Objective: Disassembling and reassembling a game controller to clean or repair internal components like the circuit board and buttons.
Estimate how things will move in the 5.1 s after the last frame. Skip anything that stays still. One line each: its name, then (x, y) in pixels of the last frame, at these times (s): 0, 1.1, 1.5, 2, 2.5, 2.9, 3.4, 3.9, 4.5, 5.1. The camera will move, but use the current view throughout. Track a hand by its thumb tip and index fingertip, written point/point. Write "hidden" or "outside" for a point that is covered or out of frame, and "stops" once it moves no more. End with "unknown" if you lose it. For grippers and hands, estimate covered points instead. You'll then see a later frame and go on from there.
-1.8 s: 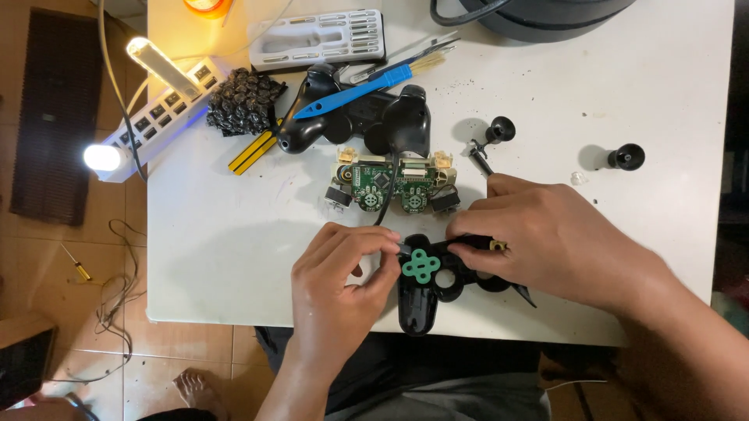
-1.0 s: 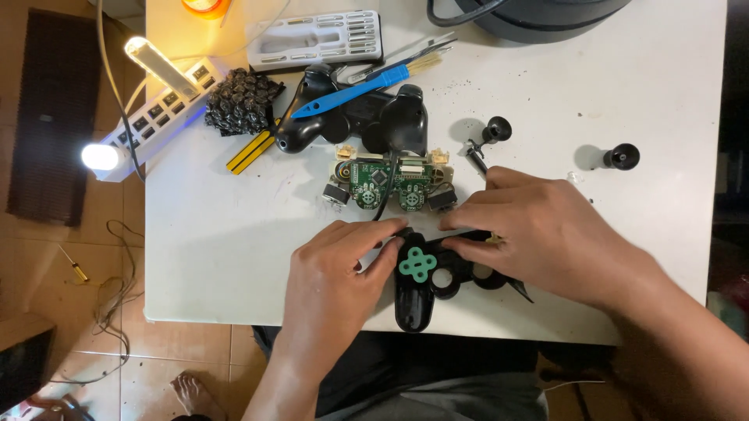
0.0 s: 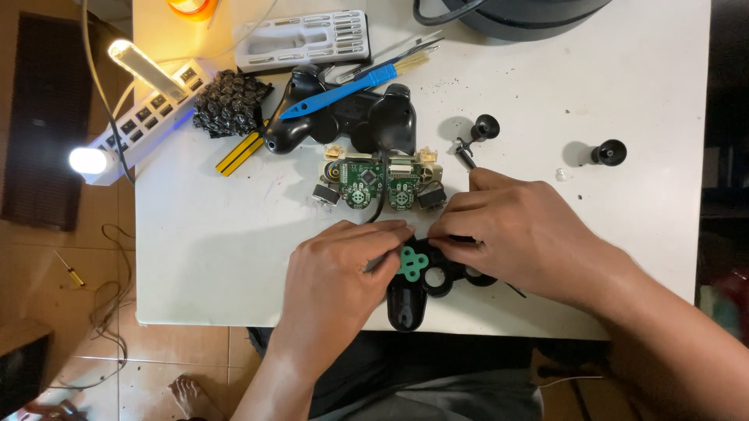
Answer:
black controller front shell with button pads: (449, 262) (443, 260) (447, 263) (446, 262) (446, 261) (442, 263) (430, 263) stops
small black shoulder button: hidden hidden hidden hidden hidden hidden hidden (471, 210) (468, 212) (485, 266)
left hand: (390, 251)/(407, 249) (381, 259)/(385, 236) (404, 264)/(393, 256) (401, 265)/(401, 254) (408, 273)/(410, 270) (409, 313)/(406, 269) (352, 278)/(353, 255) (364, 238)/(345, 225) (354, 225)/(350, 225) (359, 220)/(350, 220)
right hand: (431, 238)/(440, 244) (430, 234)/(435, 238) (437, 236)/(441, 236) (439, 236)/(448, 240) (439, 235)/(444, 236) (434, 241)/(457, 238) (519, 151)/(509, 149) (474, 177)/(475, 171) (470, 212)/(463, 209) (482, 293)/(470, 267)

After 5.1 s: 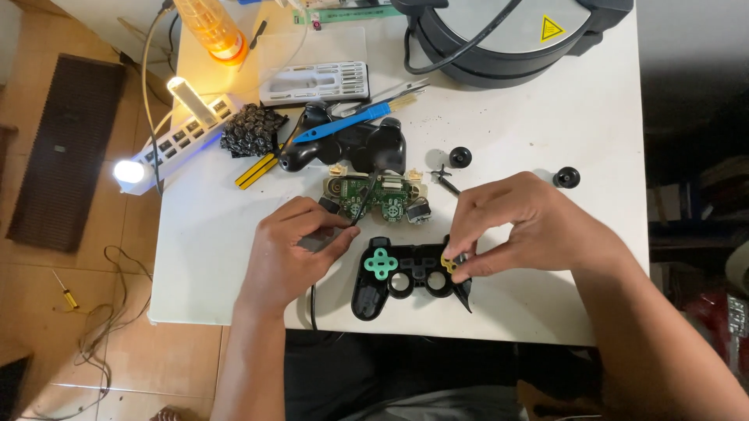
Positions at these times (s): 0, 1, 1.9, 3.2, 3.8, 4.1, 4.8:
small black shoulder button: (460, 260) (501, 271) (453, 238) (454, 243) stops
right hand: (457, 283)/(446, 258) (506, 289)/(495, 257) (457, 247)/(453, 245) (461, 254)/(454, 242) (455, 255)/(452, 244) (455, 254)/(453, 244) (459, 251)/(453, 248)

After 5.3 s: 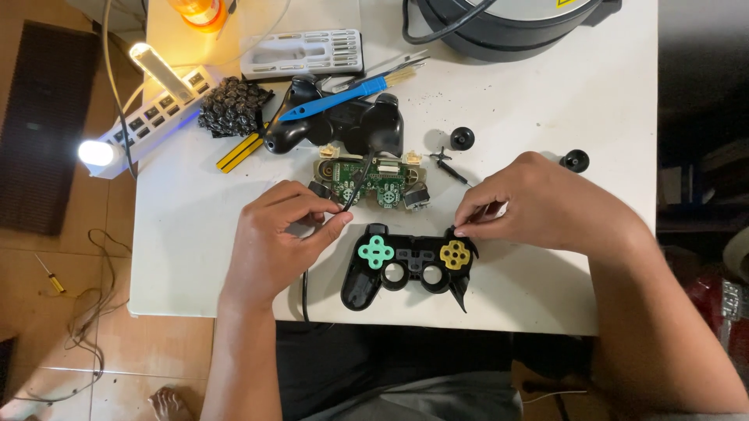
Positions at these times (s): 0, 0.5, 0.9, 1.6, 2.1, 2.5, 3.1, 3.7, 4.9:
green controller circuit board assembly with cable: (370, 179) (370, 179) (370, 179) (370, 179) (370, 179) (370, 179) (371, 180) (374, 184) (460, 286)
left hand: (346, 218)/(340, 212) (346, 217)/(340, 213) (346, 217)/(340, 213) (366, 231)/(367, 226) (352, 230)/(343, 255) (330, 236)/(356, 250) (327, 240)/(327, 229) (313, 266)/(315, 259) (447, 298)/(434, 267)
right hand: (461, 234)/(458, 235) (461, 241)/(457, 242) (456, 240)/(450, 237) (452, 250)/(444, 232) (479, 245)/(444, 225) (484, 231)/(448, 220) (420, 220)/(414, 147) (419, 230)/(409, 154) (622, 328)/(524, 251)

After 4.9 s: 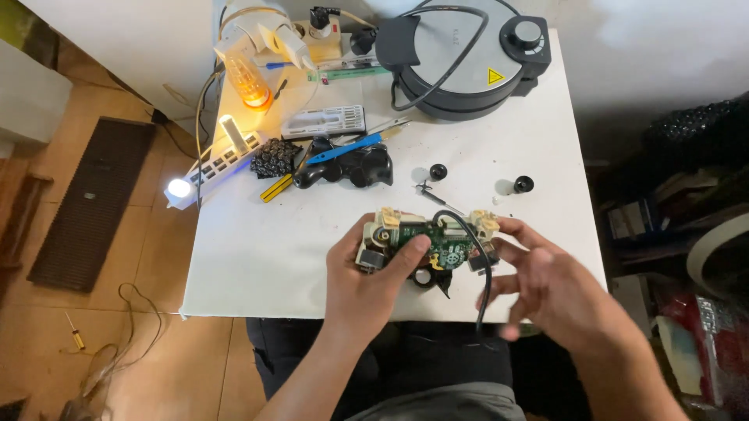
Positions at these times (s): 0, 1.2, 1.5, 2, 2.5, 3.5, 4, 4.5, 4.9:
green controller circuit board assembly with cable: (431, 242) (380, 90) (392, 109) (396, 114) (385, 110) (389, 113) (383, 107) (375, 110) (382, 114)
left hand: (420, 243)/(413, 232) (365, 82)/(354, 84) (353, 105)/(354, 85) (348, 114)/(337, 113) (335, 103)/(327, 117) (344, 109)/(331, 120) (341, 103)/(335, 114) (330, 99)/(337, 95) (320, 90)/(344, 102)
right hand: (534, 256)/(479, 231) (443, 80)/(428, 56) (423, 111)/(427, 115) (433, 104)/(425, 97) (409, 135)/(426, 42) (401, 132)/(406, 94) (392, 110)/(391, 77) (400, 111)/(397, 87) (416, 97)/(415, 101)

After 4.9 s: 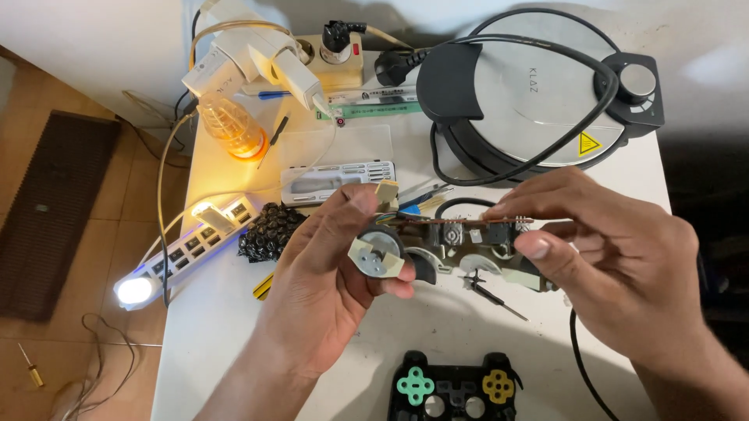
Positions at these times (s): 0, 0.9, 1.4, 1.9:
green controller circuit board assembly with cable: (451, 237) (434, 199) (447, 203) (441, 200)
left hand: (355, 197)/(385, 202) (435, 246)/(375, 167) (443, 250)/(397, 175) (434, 236)/(406, 180)
right hand: (524, 240)/(503, 221) (467, 264)/(474, 251) (459, 265)/(440, 239) (459, 254)/(442, 239)

